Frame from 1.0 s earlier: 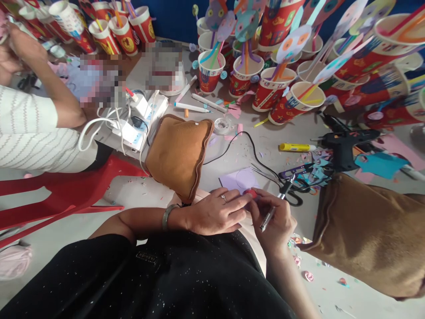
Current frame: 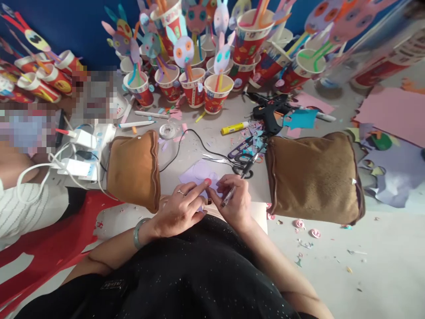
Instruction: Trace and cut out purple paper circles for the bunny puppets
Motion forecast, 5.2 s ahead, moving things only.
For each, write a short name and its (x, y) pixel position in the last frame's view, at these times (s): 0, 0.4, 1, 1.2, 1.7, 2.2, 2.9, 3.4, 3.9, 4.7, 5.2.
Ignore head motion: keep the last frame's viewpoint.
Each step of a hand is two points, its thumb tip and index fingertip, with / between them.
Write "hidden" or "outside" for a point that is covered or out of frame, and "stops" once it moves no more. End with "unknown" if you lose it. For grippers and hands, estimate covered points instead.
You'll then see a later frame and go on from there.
clear pen with black grip: (236, 185) (230, 188) (228, 185) (229, 184) (232, 184) (221, 173) (206, 156) (207, 156) (213, 165) (239, 194) (227, 212)
left hand: (202, 208)/(204, 201) (203, 206)/(202, 203) (203, 208)/(205, 200) (203, 208)/(205, 200) (204, 209)/(203, 202) (202, 206)/(205, 198) (199, 203)/(200, 200) (200, 204)/(201, 201) (196, 204)/(201, 201) (203, 209)/(211, 196) (203, 209)/(210, 196)

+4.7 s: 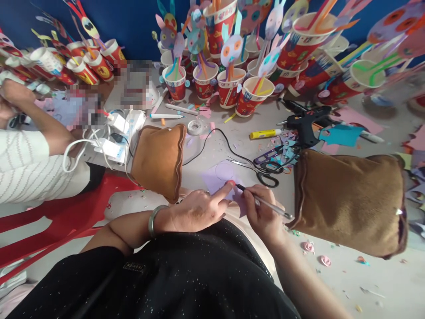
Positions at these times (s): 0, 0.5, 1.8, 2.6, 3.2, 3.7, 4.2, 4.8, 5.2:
clear pen with black grip: (264, 201) (249, 216) (232, 223) (259, 213) (278, 178) (227, 159) (228, 159) (233, 158) (237, 158)
left hand: (221, 209)/(230, 198) (222, 209)/(229, 198) (215, 205)/(232, 186) unknown
right hand: (246, 192)/(244, 191) (240, 202)/(235, 201) (227, 203)/(221, 201) (244, 199)/(243, 197) (252, 173)/(250, 183) (216, 165)/(230, 175) (217, 164)/(225, 172) (221, 161)/(238, 173) (225, 161)/(241, 174)

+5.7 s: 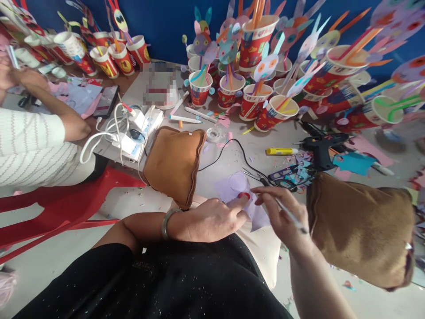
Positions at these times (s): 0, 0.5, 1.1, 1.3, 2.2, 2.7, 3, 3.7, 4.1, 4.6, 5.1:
clear pen with black grip: (284, 209) (258, 210) (284, 224) (275, 222) (274, 224) (287, 225) (285, 222) (288, 219) (278, 215) (228, 209) (220, 209)
small red bottle cap: (244, 197) (244, 196) (264, 208) (257, 207) (258, 209) (274, 209) (273, 206) (274, 201) (261, 199) (218, 195) (209, 199)
purple paper sheet with traced circles: (239, 192) (238, 191) (241, 196) (239, 194) (242, 196) (239, 193) (244, 197) (244, 195) (236, 190) (230, 191) (230, 191)
left hand: (232, 217)/(240, 212) (229, 214)/(234, 211) (225, 215)/(228, 211) (226, 216)/(229, 211) (221, 219)/(229, 212) (218, 212)/(223, 201) (221, 216)/(225, 206) (220, 216)/(223, 206) (219, 217)/(221, 203) (193, 197)/(198, 187) (187, 195)/(198, 189)
right hand: (262, 195)/(258, 189) (246, 204)/(246, 200) (262, 213)/(270, 213) (255, 212)/(262, 211) (259, 215)/(262, 213) (273, 214)/(275, 210) (275, 212)/(275, 207) (273, 206)/(276, 201) (259, 205)/(261, 200) (220, 204)/(215, 201) (212, 207)/(206, 204)

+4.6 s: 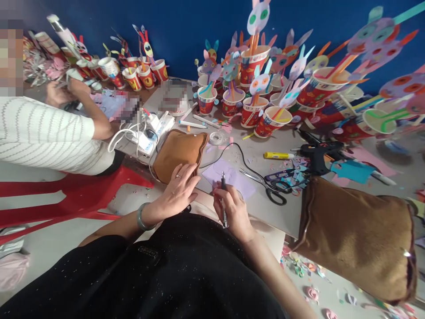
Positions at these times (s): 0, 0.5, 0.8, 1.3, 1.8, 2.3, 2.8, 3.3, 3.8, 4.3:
clear pen with black grip: (224, 200) (217, 201) (215, 193) (238, 208) (258, 206) (313, 236) (410, 202) (397, 175) (392, 189) (384, 211)
small red bottle cap: (216, 189) (209, 192) (201, 190) (228, 197) (240, 195) (251, 194) stops
purple paper sheet with traced circles: (228, 178) (228, 178) (211, 176) (217, 181) (230, 187) (230, 185) (226, 183) (222, 181) stops
left hand: (194, 190)/(199, 180) (189, 187)/(199, 182) (194, 189)/(199, 186) (211, 204)/(214, 190) (226, 211)/(229, 201) (233, 218)/(241, 212) (231, 221)/(239, 216) (231, 223)/(237, 221) (227, 222)/(234, 220) (252, 230)/(257, 206)
right hand: (217, 196)/(213, 192) (210, 199)/(205, 194) (205, 193)/(203, 190) (228, 202)/(226, 197) (251, 198)/(249, 196) (296, 224)/(297, 219) (370, 189)/(381, 189) (342, 177)/(360, 180) unknown

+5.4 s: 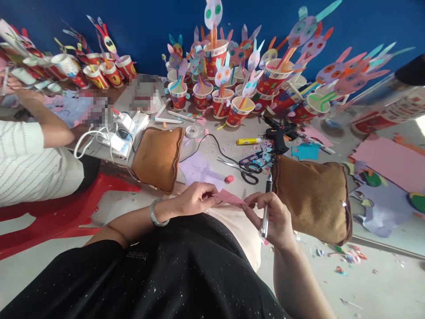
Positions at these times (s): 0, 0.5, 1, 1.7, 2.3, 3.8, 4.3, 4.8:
clear pen with black grip: (266, 206) (238, 190) (251, 193) (272, 200) (263, 195) (258, 187) stops
small red bottle cap: (229, 179) (231, 178) (238, 183) (249, 190) (247, 187) (239, 184) stops
small pink paper scrap: (229, 198) (223, 203) (234, 186) (244, 184) (239, 181) (235, 183) stops
left hand: (221, 199)/(210, 202) (214, 203)/(207, 213) (225, 189)/(217, 197) (238, 185)/(227, 192) (232, 197)/(228, 195) (232, 215)/(240, 198) stops
right hand: (242, 204)/(259, 210) (228, 181)/(231, 175) unknown

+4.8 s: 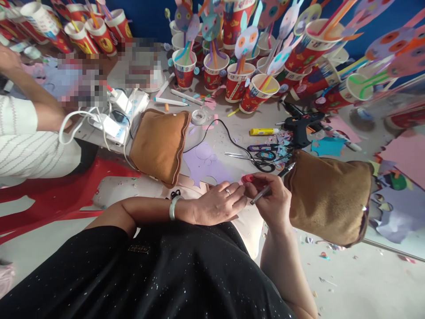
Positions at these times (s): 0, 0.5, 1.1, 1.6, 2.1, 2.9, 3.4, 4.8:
clear pen with black grip: (272, 183) (272, 184) (271, 184) (274, 186) (277, 187) (276, 187) (276, 187) (279, 190)
left hand: (238, 211)/(247, 196) (238, 211)/(246, 195) (238, 208)/(244, 196) (240, 203)/(242, 196) (240, 200)/(242, 195) (239, 201)/(243, 196) (240, 202)/(242, 196) (245, 199)/(247, 192)

